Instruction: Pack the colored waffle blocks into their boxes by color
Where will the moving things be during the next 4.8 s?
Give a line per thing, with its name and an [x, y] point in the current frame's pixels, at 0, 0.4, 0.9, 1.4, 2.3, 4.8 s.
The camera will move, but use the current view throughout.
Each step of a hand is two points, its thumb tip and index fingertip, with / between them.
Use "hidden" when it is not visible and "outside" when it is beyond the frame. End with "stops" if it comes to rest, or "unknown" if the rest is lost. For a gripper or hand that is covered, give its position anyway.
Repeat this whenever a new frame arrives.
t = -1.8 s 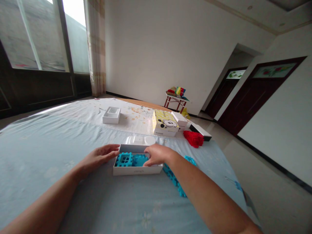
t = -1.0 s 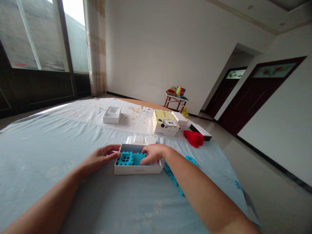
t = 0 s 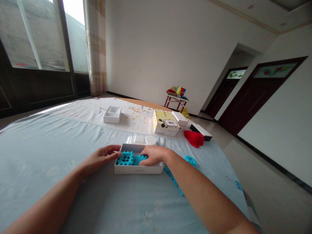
left hand: [122, 153]/[124, 150] [122, 153]/[126, 149] [122, 153]/[126, 149] [122, 153]/[127, 148] [119, 175]/[122, 141] unknown
right hand: [140, 166]/[143, 163] [139, 162]/[136, 158] [143, 156]/[140, 149] [142, 162]/[141, 150] [142, 158]/[141, 157] [191, 191]/[182, 172]

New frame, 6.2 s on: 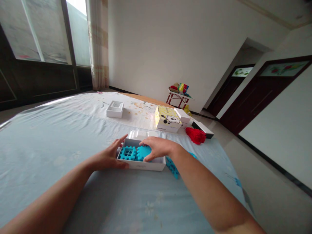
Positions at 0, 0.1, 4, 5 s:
stack of blue waffle blocks: [193, 155] [193, 155] [199, 157] [197, 150]
left hand: [127, 164]/[127, 135] [127, 164]/[127, 135] [123, 143]/[122, 140] [127, 142]/[125, 140]
right hand: [145, 162]/[139, 146] [145, 162]/[139, 146] [201, 166]/[195, 152] [197, 157]/[194, 143]

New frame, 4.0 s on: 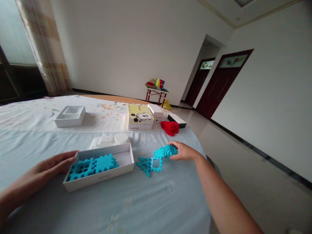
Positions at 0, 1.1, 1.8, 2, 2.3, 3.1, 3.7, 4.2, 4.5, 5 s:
solid blue waffle blocks: [106, 163] [106, 163] [106, 163] [106, 163] [106, 163] [106, 163] [106, 163] [110, 162] [112, 162] [109, 163]
stack of blue waffle blocks: [169, 151] [166, 144] [169, 148] [168, 148] [150, 141] [118, 160] [119, 159] [121, 160] stops
left hand: [73, 160]/[77, 155] [74, 158]/[79, 155] [74, 159]/[79, 155] [74, 159]/[80, 155] [74, 159]/[80, 154] [74, 159]/[83, 153] [74, 161]/[83, 152] [77, 166]/[86, 156] stops
right hand: [172, 159]/[167, 146] [169, 151]/[165, 138] [169, 154]/[168, 145] [169, 155]/[168, 147] [151, 151]/[148, 136] [124, 167]/[117, 154] [122, 165]/[115, 153] [124, 168]/[120, 161] [122, 166]/[116, 154] [114, 167]/[112, 155]

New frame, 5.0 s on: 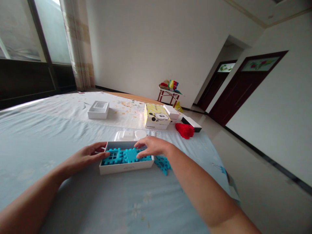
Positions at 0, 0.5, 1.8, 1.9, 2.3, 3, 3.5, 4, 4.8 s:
blue square frame waffle block: hidden [179, 154] [171, 154] [171, 156] [170, 157] [146, 149] [145, 153] stops
blue square frame waffle block: [172, 163] [172, 163] [171, 156] [171, 158] [170, 159] [146, 151] [145, 155] hidden hidden
right hand: [137, 158]/[134, 148] [178, 149]/[177, 143] [170, 162]/[166, 147] [170, 163]/[165, 148] [170, 165]/[168, 149] [150, 158]/[141, 142] [149, 156]/[142, 145] [162, 170]/[163, 159] [161, 166]/[163, 155]

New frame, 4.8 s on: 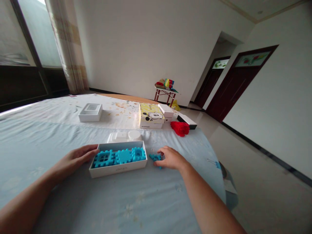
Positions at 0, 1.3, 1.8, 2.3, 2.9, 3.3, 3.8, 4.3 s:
blue triangular waffle blocks: [156, 158] [125, 142] hidden hidden hidden hidden hidden hidden
left hand: [99, 150]/[102, 147] [97, 152]/[106, 148] [97, 152]/[105, 147] [100, 148]/[102, 144] [121, 168]/[128, 166] [122, 166]/[127, 167] [122, 167]/[124, 168] [81, 141]/[86, 143]
right hand: [155, 165]/[157, 155] [127, 148]/[124, 142] [131, 143]/[130, 139] [130, 156]/[130, 149] [133, 156]/[132, 151] [133, 157]/[132, 151] [137, 154]/[134, 151] [146, 143]/[143, 140]

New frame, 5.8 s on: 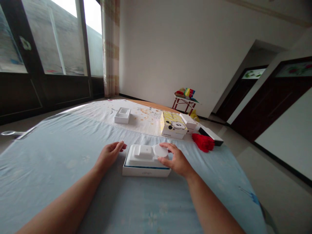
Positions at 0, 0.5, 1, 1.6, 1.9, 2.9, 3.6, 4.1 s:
long white cardboard box: [147, 166] [147, 166] [147, 166] [147, 166] [146, 166] hidden [151, 130] [150, 130]
white molded plastic tray lid: [147, 155] [148, 156] [145, 156] [145, 156] [146, 156] hidden [155, 124] [155, 123]
left hand: [125, 142]/[127, 148] [126, 142]/[127, 148] [132, 149]/[133, 145] [131, 148]/[133, 145] [127, 143]/[130, 143] [116, 138]/[123, 140] [117, 139]/[124, 142] [119, 140]/[126, 143]
right hand: [160, 160]/[160, 145] [159, 162]/[159, 148] [159, 166]/[162, 142] [164, 169]/[168, 139] [167, 178]/[167, 142] unknown

